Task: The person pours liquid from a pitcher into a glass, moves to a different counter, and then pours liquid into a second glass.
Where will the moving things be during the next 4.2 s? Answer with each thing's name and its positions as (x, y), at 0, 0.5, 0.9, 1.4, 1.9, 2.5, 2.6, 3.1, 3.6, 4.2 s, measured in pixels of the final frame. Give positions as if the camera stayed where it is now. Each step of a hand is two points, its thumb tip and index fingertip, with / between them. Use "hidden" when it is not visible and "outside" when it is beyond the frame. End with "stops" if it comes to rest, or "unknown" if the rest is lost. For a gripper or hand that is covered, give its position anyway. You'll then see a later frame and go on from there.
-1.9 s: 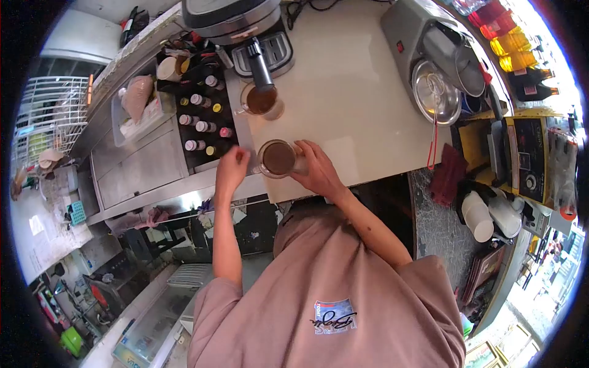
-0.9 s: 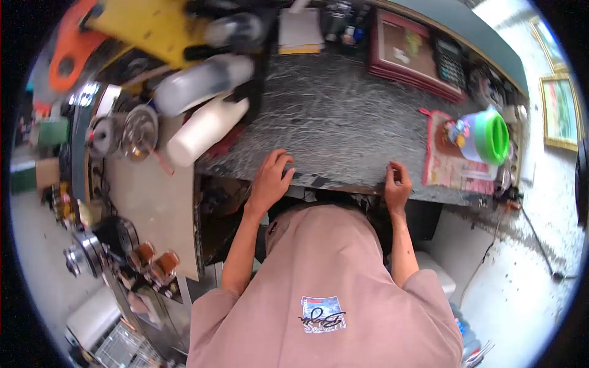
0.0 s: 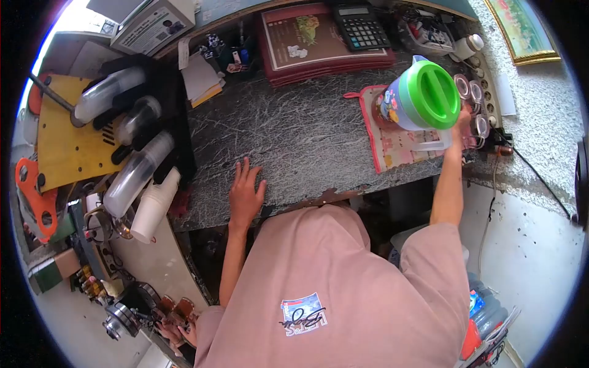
plastic pitcher with green lid: (419, 98) (419, 98) (419, 98) (419, 98) (419, 98) (413, 97) (410, 92) (356, 106) (304, 135) (298, 133)
clear glass mug: (467, 124) (485, 155) (286, 160) (271, 143) stops
left hand: (263, 182)/(259, 168) (283, 185)/(277, 169) (304, 197)/(274, 136) (281, 164)/(266, 125) (284, 162)/(255, 135) (282, 163)/(289, 166) (283, 164)/(290, 167) stops
right hand: (450, 98)/(453, 102) (487, 181)/(475, 163) (313, 146)/(283, 158) (292, 139)/(265, 161) (370, 145)/(376, 142) (429, 117)/(458, 102) (425, 109)/(456, 94) (366, 118)/(380, 65) (310, 164)/(302, 97) (298, 165)/(288, 99)

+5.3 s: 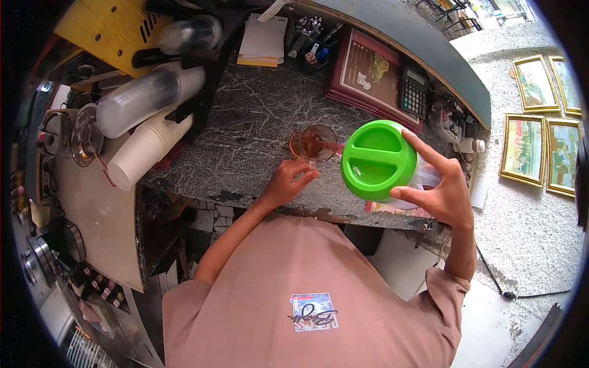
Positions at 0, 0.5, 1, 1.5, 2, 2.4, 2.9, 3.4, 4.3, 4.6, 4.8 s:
plastic pitcher with green lid: (385, 163) (385, 163) (384, 163) (384, 163) (379, 164) (376, 163) (412, 168) (425, 167) stops
clear glass mug: (314, 144) (314, 144) (313, 143) (314, 144) (313, 144) (314, 145) (317, 144) (319, 143) (304, 136) (273, 114) (253, 101)
left hand: (315, 175)/(315, 175) (315, 175)/(315, 175) (315, 175)/(314, 175) (315, 175)/(314, 175) (316, 175)/(315, 174) (317, 176)/(314, 173) (314, 175)/(313, 173) (315, 170)/(315, 176) (294, 155)/(292, 168) (262, 133)/(259, 151) (243, 120)/(240, 137)
right hand: (392, 195)/(405, 130) (392, 196)/(404, 130) (391, 196)/(404, 130) (391, 196)/(404, 131) (389, 199)/(401, 133) (389, 199)/(402, 139) (450, 192)/(452, 175) (449, 196)/(450, 186) (292, 152)/(305, 122) (265, 133)/(278, 102) (250, 122)/(264, 92)

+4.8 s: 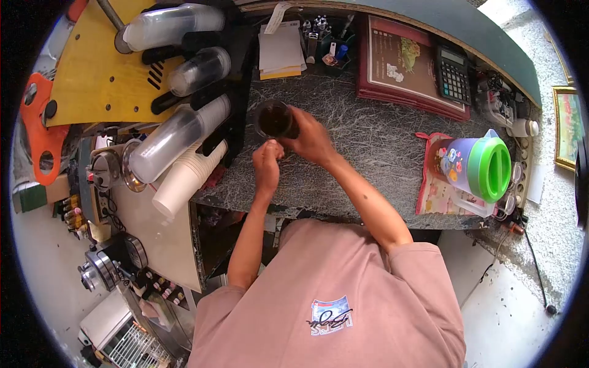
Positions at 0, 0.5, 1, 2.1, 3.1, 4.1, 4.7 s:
plastic pitcher with green lid: (472, 166) (472, 166) (472, 166) (472, 166) (474, 162) (396, 158) (387, 156)
clear glass mug: (276, 121) (260, 112) stops
clear glass mug: (504, 205) (504, 205) (504, 205) (419, 224) (321, 155) (325, 152) (325, 152)
left hand: (271, 140)/(272, 156) (253, 128)/(261, 143) (277, 166)/(261, 157) (367, 234)/(372, 204) (331, 169)/(308, 135) (325, 180)/(324, 186) (326, 181)/(325, 185)
right hand: (281, 138)/(289, 106) (274, 136)/(283, 101) (471, 223)/(475, 222) (442, 233)/(428, 217) (492, 191)/(507, 180) (398, 192)/(405, 140) (378, 193)/(374, 138)

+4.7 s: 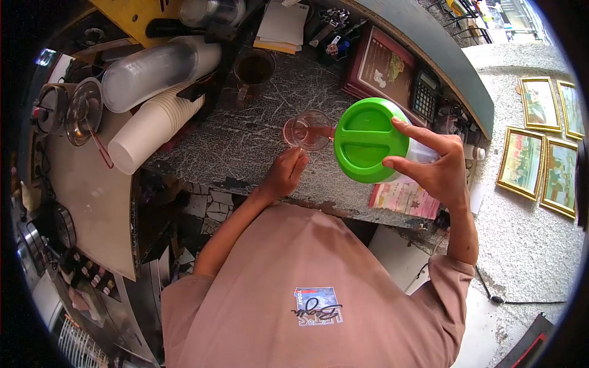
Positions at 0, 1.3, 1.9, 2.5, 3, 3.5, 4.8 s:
plastic pitcher with green lid: (380, 143) (383, 141) (380, 142) (370, 144) stops
right hand: (389, 167)/(395, 121) (391, 164)/(393, 119) (388, 167)/(390, 118) (379, 166)/(386, 125) (378, 167)/(386, 126) (376, 166)/(382, 123) (376, 164)/(380, 120)

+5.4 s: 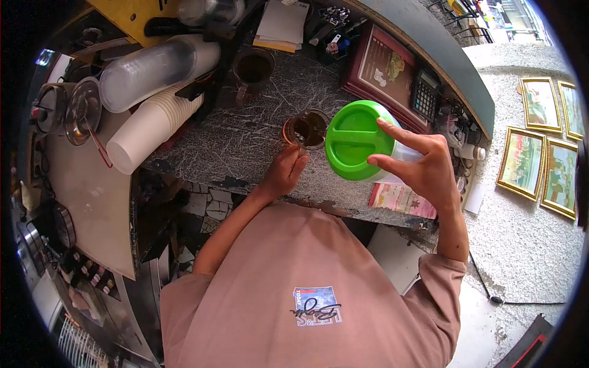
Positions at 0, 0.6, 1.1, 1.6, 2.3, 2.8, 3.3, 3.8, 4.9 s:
plastic pitcher with green lid: (370, 144) (367, 146) (393, 161) (441, 176) (434, 173) stops
clear glass mug: (306, 130) (306, 130) (309, 130) (306, 129) (308, 130) (310, 137) (223, 179) (114, 228) (92, 260)
left hand: (305, 158)/(301, 163) (305, 157)/(301, 161) (301, 156)/(302, 159) (300, 154)/(300, 162) (301, 155)/(303, 159) (298, 155)/(294, 156) (219, 202)/(218, 198) (128, 240)/(125, 237) (103, 263)/(107, 267)
right hand: (374, 164)/(379, 120) (375, 169)/(382, 127) (429, 177)/(433, 158) (458, 204)/(460, 197) (429, 190)/(443, 187) (297, 155)/(312, 117) (221, 192)/(225, 154) (124, 234)/(109, 207) (102, 264)/(87, 250)

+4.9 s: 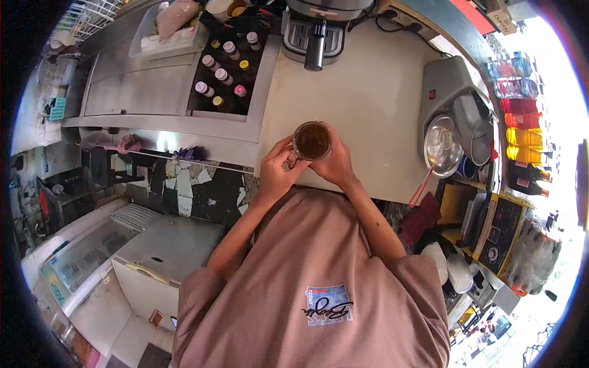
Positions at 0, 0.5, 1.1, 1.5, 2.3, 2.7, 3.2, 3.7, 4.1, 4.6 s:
clear glass mug: (431, 276) (431, 276) (431, 276) (431, 276) (431, 276) (431, 276) (431, 276) (429, 277) (418, 283) (387, 275)
clear glass mug: (312, 143) (302, 109) (296, 98) (296, 98) (294, 91) stops
left hand: (306, 161)/(295, 159) (299, 130)/(291, 125) (288, 116)/(286, 106) (279, 110)/(277, 108) (276, 112)/(265, 97) (312, 162)/(312, 154) (373, 239)/(373, 234) (412, 287)/(423, 273) (411, 288)/(411, 280) (375, 282)/(382, 273)
right hand: (301, 155)/(317, 125) (290, 129)/(309, 96) (286, 117)/(306, 86) (289, 119)/(308, 91) (292, 114)/(319, 86) (347, 185)/(356, 172) (391, 277)/(389, 275) (420, 274)/(433, 269) (413, 279)/(425, 278) (378, 271)/(400, 267)

